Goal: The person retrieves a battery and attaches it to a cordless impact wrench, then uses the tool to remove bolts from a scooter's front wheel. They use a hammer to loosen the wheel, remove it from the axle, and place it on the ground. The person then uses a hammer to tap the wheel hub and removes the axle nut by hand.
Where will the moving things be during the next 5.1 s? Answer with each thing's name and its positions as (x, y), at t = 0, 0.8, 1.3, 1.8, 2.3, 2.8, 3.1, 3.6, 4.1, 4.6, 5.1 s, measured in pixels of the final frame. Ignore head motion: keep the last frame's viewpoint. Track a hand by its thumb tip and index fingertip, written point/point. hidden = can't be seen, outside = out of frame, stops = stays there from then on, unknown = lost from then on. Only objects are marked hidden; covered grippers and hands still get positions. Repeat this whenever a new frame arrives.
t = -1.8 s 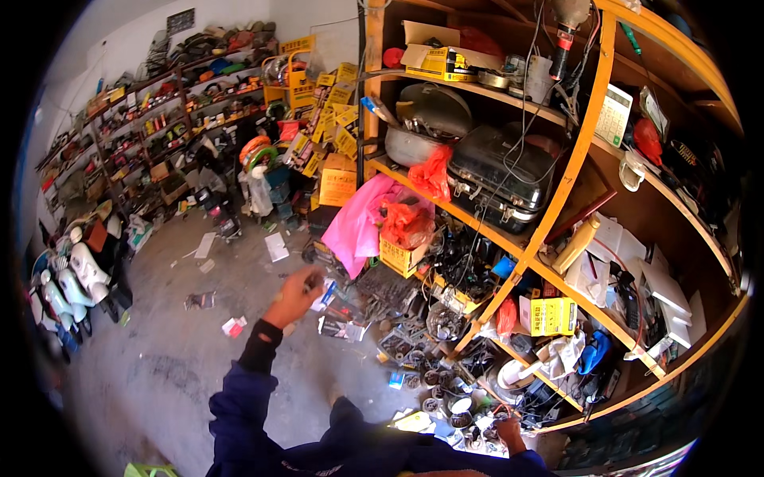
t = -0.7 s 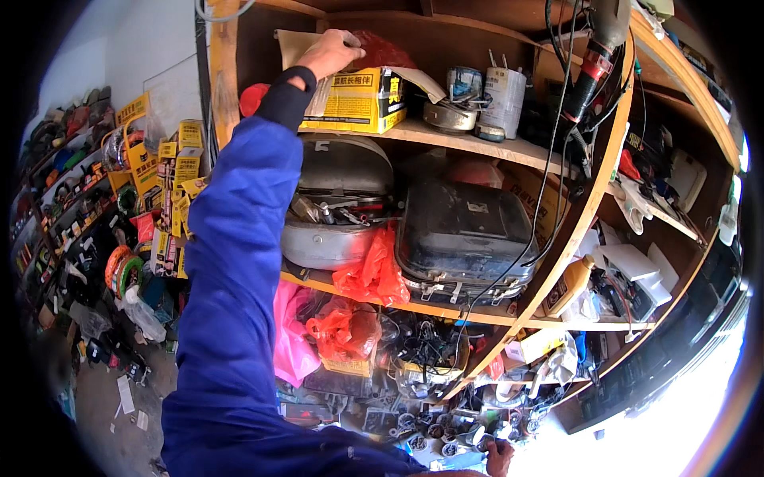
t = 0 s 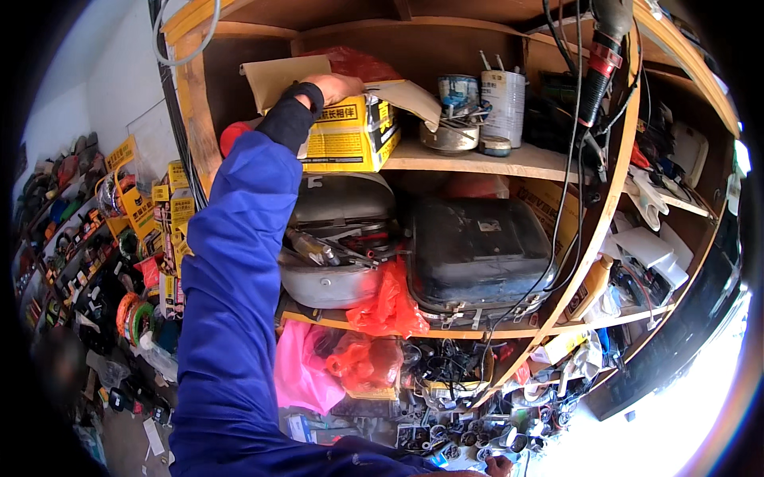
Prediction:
black 20V battery pack with red label: hidden (303, 49) (374, 212) outside hidden hidden hidden hidden hidden hidden hidden
left hand: (370, 97)/(359, 102) (265, 30)/(276, 34) (296, 168)/(340, 122) outside unknown
right hand: (490, 458)/(490, 460) (489, 468)/(489, 466) (498, 448)/(505, 434) outside unknown

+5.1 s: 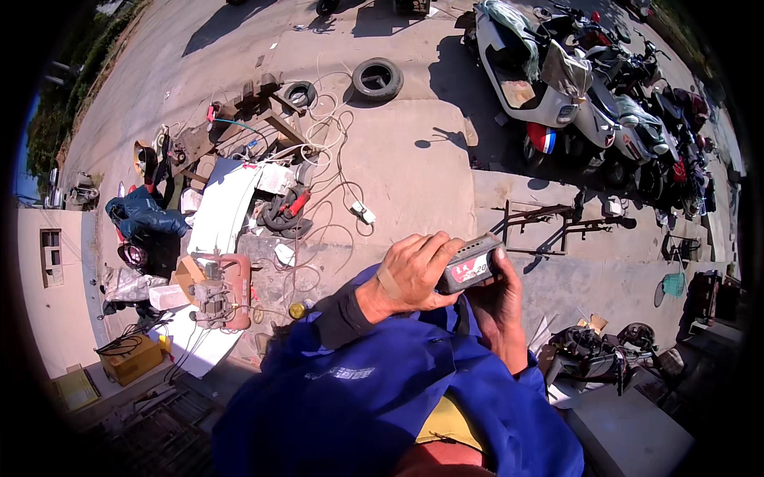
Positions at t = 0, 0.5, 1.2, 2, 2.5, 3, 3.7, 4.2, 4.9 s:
black 20V battery pack with red label: (470, 264) (499, 103) (450, 12) outside outside outside outside outside outside
left hand: (456, 286)/(460, 243) (497, 120)/(487, 86) (449, 14)/(439, 9) outside outside outside outside outside outside
right hand: (500, 249)/(487, 235) (520, 95)/(506, 98) (463, 4)/(454, 12) outside outside outside outside outside outside

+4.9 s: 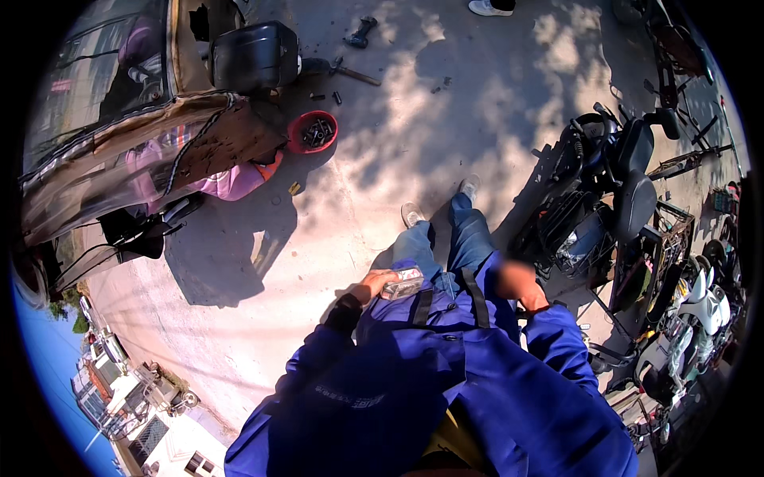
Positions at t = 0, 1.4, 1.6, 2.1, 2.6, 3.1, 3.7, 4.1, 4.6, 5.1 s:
black 20V battery pack with red label: (401, 283) (417, 131) (451, 137) (375, 90) (361, 66) (346, 46) (337, 34) (339, 43) (345, 44) (349, 50)
blue-grey cordless impact wrench: (361, 32) (361, 32) (361, 32) (362, 35) (364, 37) (352, 1) outside (355, 3) (353, 16) (354, 19)
left hand: (395, 277)/(400, 280) (404, 132)/(417, 133) (430, 136)/(458, 141) (362, 83)/(382, 98) (349, 70)/(361, 63) (336, 51)/(344, 46) (327, 39)/(331, 33) (323, 48)/(331, 39) (345, 55)/(336, 39) (347, 56)/(352, 45)
right hand: (499, 277)/(503, 273) (533, 82)/(532, 84) (540, 32)/(547, 42) (399, 32)/(389, 35) (368, 34)/(356, 32) (341, 2)/(339, 6) outside outside/(341, 1) (345, 13)/(343, 17) (346, 20)/(346, 25)

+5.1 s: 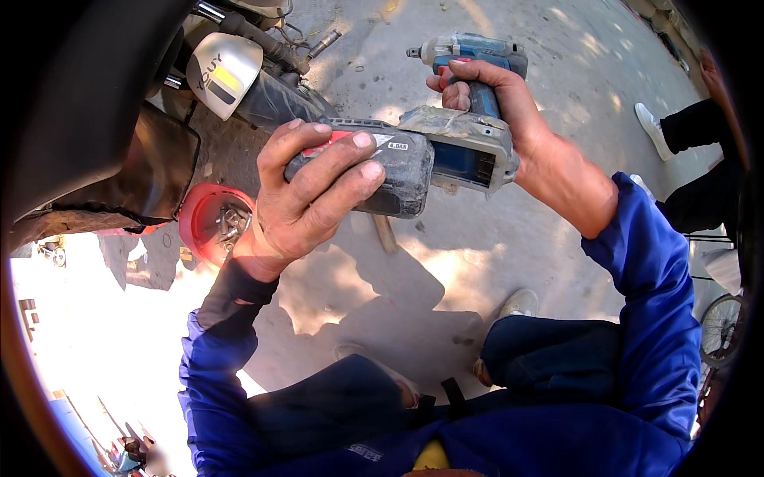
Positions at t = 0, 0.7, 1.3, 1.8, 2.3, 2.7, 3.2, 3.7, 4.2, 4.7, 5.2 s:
black 20V battery pack with red label: (364, 169) (389, 184) (411, 201) (441, 257) (401, 241) (402, 221) (453, 215) (467, 249) (450, 231) (443, 222) (437, 175)
blue-grey cordless impact wrench: (480, 83) (448, 95) (495, 82) (492, 86) (418, 148) (416, 136) (512, 82) (509, 84) (493, 99) (436, 144) (416, 64)
left hand: (349, 177)/(379, 169) (369, 191)/(378, 147) (315, 98)/(391, 96) (401, 149)/(442, 171) (355, 128)/(411, 155) (357, 119)/(416, 147) (104, 197)/(165, 18) (447, 158)/(439, 41) (446, 214)/(422, 161) (363, 266)/(348, 226) (292, 253)/(280, 216)
right hand: (455, 65)/(443, 78) (433, 75)/(425, 85) (474, 62)/(446, 68) (464, 110)/(426, 109) (413, 109)/(408, 128) (421, 100)/(418, 110) (501, 58)/(461, 67) (501, 65)/(449, 81) (460, 129)/(440, 121) (406, 165)/(414, 160) (377, 81)/(406, 91)

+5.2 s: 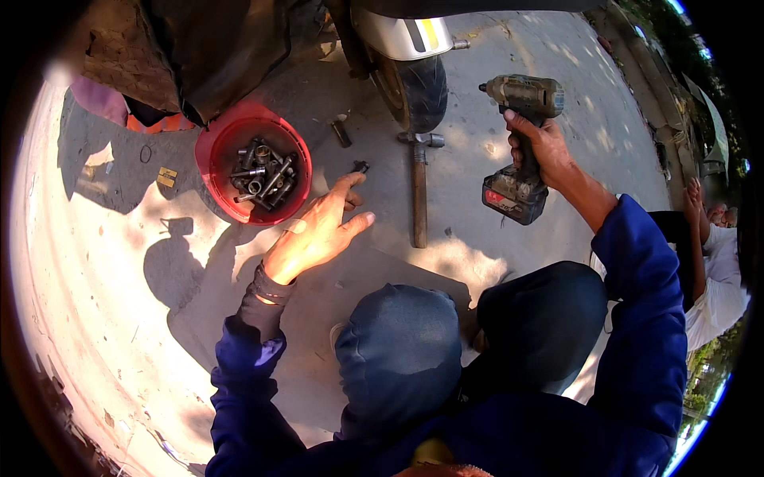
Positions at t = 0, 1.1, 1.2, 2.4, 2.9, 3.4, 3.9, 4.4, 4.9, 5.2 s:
black 20V battery pack with red label: (513, 197) (513, 114) (515, 111) (501, 106) (499, 106) (499, 107) (499, 104) (494, 100) stops
blue-grey cordless impact wrench: (525, 113) (506, 70) (505, 69) (489, 62) (489, 59) (489, 57) (493, 54) (487, 53) stops
scooter front wheel with silver fender: (412, 83) (416, 70) (415, 70) (423, 65) (431, 64) (437, 71) (446, 69) (448, 72) (454, 69) (454, 70)
long steel socket: (460, 45) (445, 58) (447, 58) (440, 62) (438, 64) (438, 62) (440, 57) (435, 60) stops
left hand: (368, 217)/(358, 176) (410, 118)/(359, 101) (409, 118)/(359, 102) (430, 120)/(372, 99) (436, 112)/(379, 89) (444, 110)/(390, 90) (464, 97)/(401, 79) (457, 99)/(401, 84) (461, 95)/(401, 77) (461, 96)/(398, 78)
right hand: (506, 113)/(514, 129) (484, 77)/(469, 88) (484, 78)/(469, 88) (479, 82)/(476, 82) (480, 81)/(473, 80) (480, 74)/(472, 76) (479, 66)/(470, 71) (476, 74)/(469, 73) stops

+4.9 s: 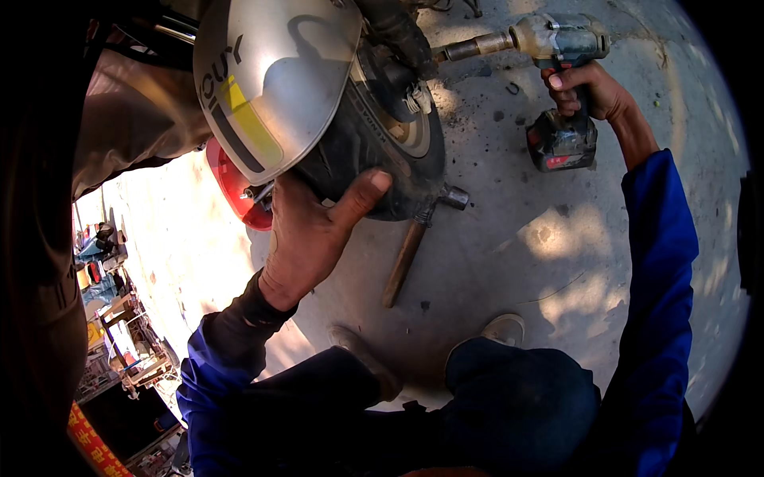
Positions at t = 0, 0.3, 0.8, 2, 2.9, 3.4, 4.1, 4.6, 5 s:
black 20V battery pack with red label: (561, 144) (560, 142) (563, 126) (601, 245) stops
blue-grey cordless impact wrench: (563, 55) (562, 55) (563, 48) (506, 237) stops
scooter front wheel with silver fender: (376, 125) (380, 128) (383, 131) (432, 102) (418, 89) (416, 92) (420, 94) (425, 92) (421, 100)
small metal axle nut: hidden hidden hidden hidden (360, 103) (344, 112) (357, 107) (350, 113) (344, 164)
left hand: (387, 179)/(328, 120) (388, 180)/(326, 121) (389, 182)/(328, 121) (457, 159)/(382, 76) (354, 107)/(352, 113) (346, 116)/(336, 114) (352, 113)/(347, 115) (350, 115)/(348, 122) (344, 161)/(340, 168)
right hand: (551, 82)/(547, 78) (549, 82)/(550, 79) (555, 75)/(544, 72) (474, 154)/(536, 76) (449, 142)/(516, 59) stops

